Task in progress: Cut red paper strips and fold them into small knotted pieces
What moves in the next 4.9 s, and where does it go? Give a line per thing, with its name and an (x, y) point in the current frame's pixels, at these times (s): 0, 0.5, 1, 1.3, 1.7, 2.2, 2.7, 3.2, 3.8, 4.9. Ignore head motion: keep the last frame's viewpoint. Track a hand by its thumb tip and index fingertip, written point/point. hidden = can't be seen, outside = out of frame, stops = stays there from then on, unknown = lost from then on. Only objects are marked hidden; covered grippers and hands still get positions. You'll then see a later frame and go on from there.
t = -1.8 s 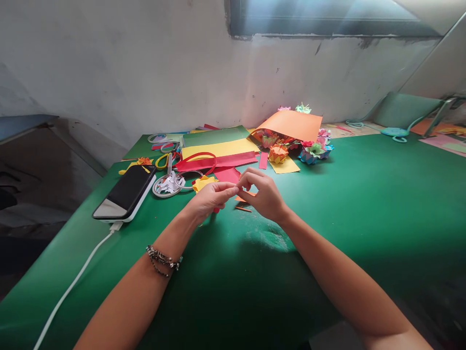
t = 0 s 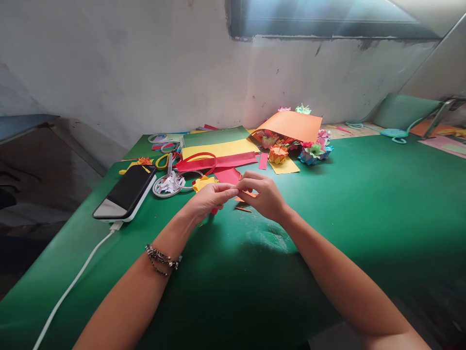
small red paper strip coil: (215, 210) (217, 210) (213, 209) (212, 209) (215, 209) (213, 207) (216, 209) (214, 207) (238, 189) (211, 211)
right hand: (235, 190)/(238, 197) (234, 191)/(245, 195) (234, 188)/(233, 191) (235, 189)/(231, 192) (236, 188)/(244, 195) (235, 188)/(231, 190) (236, 188)/(240, 195) (235, 190)/(230, 191) (234, 190)/(237, 195) (234, 189)/(238, 196)

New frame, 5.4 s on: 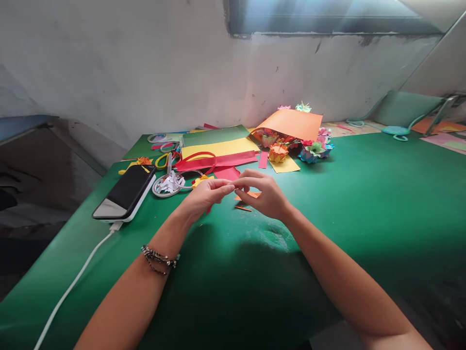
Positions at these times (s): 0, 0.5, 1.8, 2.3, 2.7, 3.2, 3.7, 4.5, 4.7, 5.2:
left hand: (239, 186)/(236, 194) (242, 190)/(241, 197) (242, 189)/(240, 195) (240, 188)/(240, 194) (239, 188)/(238, 194) (244, 194)/(242, 197) (242, 194)/(242, 198) stops
right hand: (236, 189)/(230, 191) (234, 189)/(243, 195) (235, 188)/(242, 194) (235, 188)/(237, 195) (232, 191)/(231, 191) (233, 191)/(238, 196) (232, 192)/(242, 199) (234, 191)/(243, 195) (233, 191)/(231, 191) (235, 190)/(243, 195)

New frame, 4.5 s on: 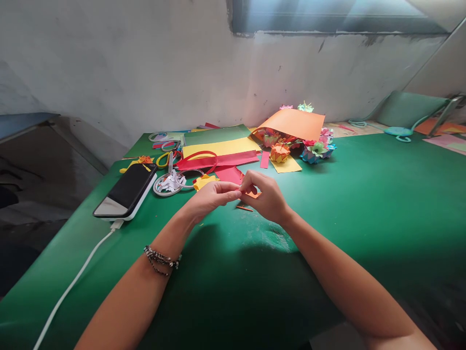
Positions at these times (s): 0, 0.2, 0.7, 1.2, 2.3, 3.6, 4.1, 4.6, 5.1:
left hand: (245, 193)/(246, 198) (243, 190)/(243, 194) (243, 191)/(247, 192) (245, 185)/(242, 186) (243, 183)/(247, 191) (238, 184)/(239, 192) (235, 185)/(235, 194) (240, 189)/(238, 199) (238, 186)/(238, 197)
right hand: (236, 190)/(245, 195) (235, 191)/(233, 190) (237, 190)/(245, 195) (236, 192)/(231, 180) (236, 190)/(232, 180) (235, 186)/(238, 191) (239, 186)/(241, 191) (238, 186)/(240, 187) (236, 189)/(235, 191)

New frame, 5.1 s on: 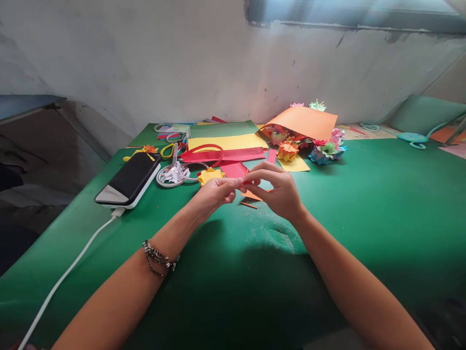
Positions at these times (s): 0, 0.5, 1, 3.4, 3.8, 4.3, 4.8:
small red paper strip coil: (245, 183) (245, 182) (245, 188) (232, 204) stops
left hand: (246, 180)/(245, 193) (247, 180)/(245, 192) (248, 192)/(249, 196) (342, 290)/(358, 336) (270, 277)/(256, 303) (140, 129)/(144, 139) (197, 173)/(197, 176)
right hand: (243, 184)/(242, 186) (244, 182)/(242, 183) (251, 186)/(243, 170) outside (359, 24)/(342, 32) (278, 162)/(274, 166) (271, 165)/(267, 168)

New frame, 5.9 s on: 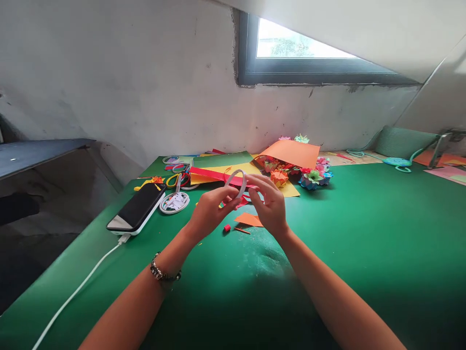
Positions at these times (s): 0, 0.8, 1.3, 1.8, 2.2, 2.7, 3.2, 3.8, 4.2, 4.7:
small red paper strip coil: (227, 228) (227, 228) (227, 228) (227, 228) (227, 228) (229, 222) (231, 213) (235, 222) (233, 219) (234, 212)
thin white tape roll: (235, 188) (220, 194) (227, 196) (187, 176) (186, 200) (182, 202) stops
small piece of tape: hidden hidden hidden (259, 187) (247, 192) (244, 193) (237, 197) (229, 207) (232, 198) (242, 193)
left hand: (241, 199)/(242, 199) (233, 198)/(230, 203) (232, 198)/(231, 204) (180, 165)/(184, 175) (193, 196)/(193, 194) (225, 231)/(225, 228) (232, 213)/(233, 213) (238, 223)/(238, 208) (238, 210)/(237, 208) (235, 210)/(233, 222)
right hand: (248, 190)/(241, 177) (238, 198)/(232, 197) (240, 198)/(234, 205) (265, 190)/(264, 193) (248, 192)/(248, 185) (245, 197)/(242, 191) (240, 207)/(238, 190) (233, 216)/(229, 197) (232, 208)/(234, 194) (241, 197)/(242, 190)

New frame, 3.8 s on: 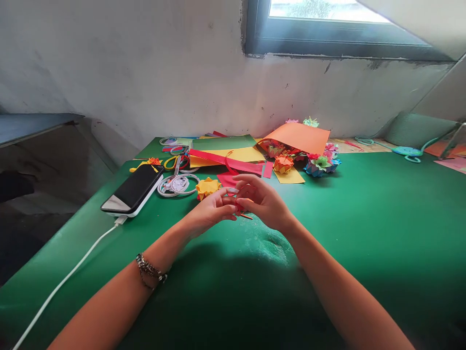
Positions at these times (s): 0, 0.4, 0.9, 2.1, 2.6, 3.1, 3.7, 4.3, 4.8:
small red paper strip coil: (239, 207) (236, 204) (238, 196) (234, 197) (237, 195) (236, 193) (238, 195) (234, 191) (235, 191)
small piece of tape: (233, 191) (237, 182) (247, 176) (235, 193) hidden hidden hidden hidden hidden
left hand: (243, 208)/(242, 192) (243, 194)/(241, 192) (239, 195)/(237, 206) (230, 196)/(235, 204) (236, 199)/(238, 203) (235, 197)/(239, 200) (240, 198)/(239, 202) (238, 192)/(233, 193) (238, 194)/(236, 195)
right hand: (237, 201)/(234, 181) (237, 192)/(239, 177) (247, 180)/(248, 173) (236, 197)/(235, 195) (236, 195)/(236, 193) (238, 191)/(237, 195) (241, 188)/(243, 195) (235, 193)/(231, 192) (235, 194)/(236, 194)

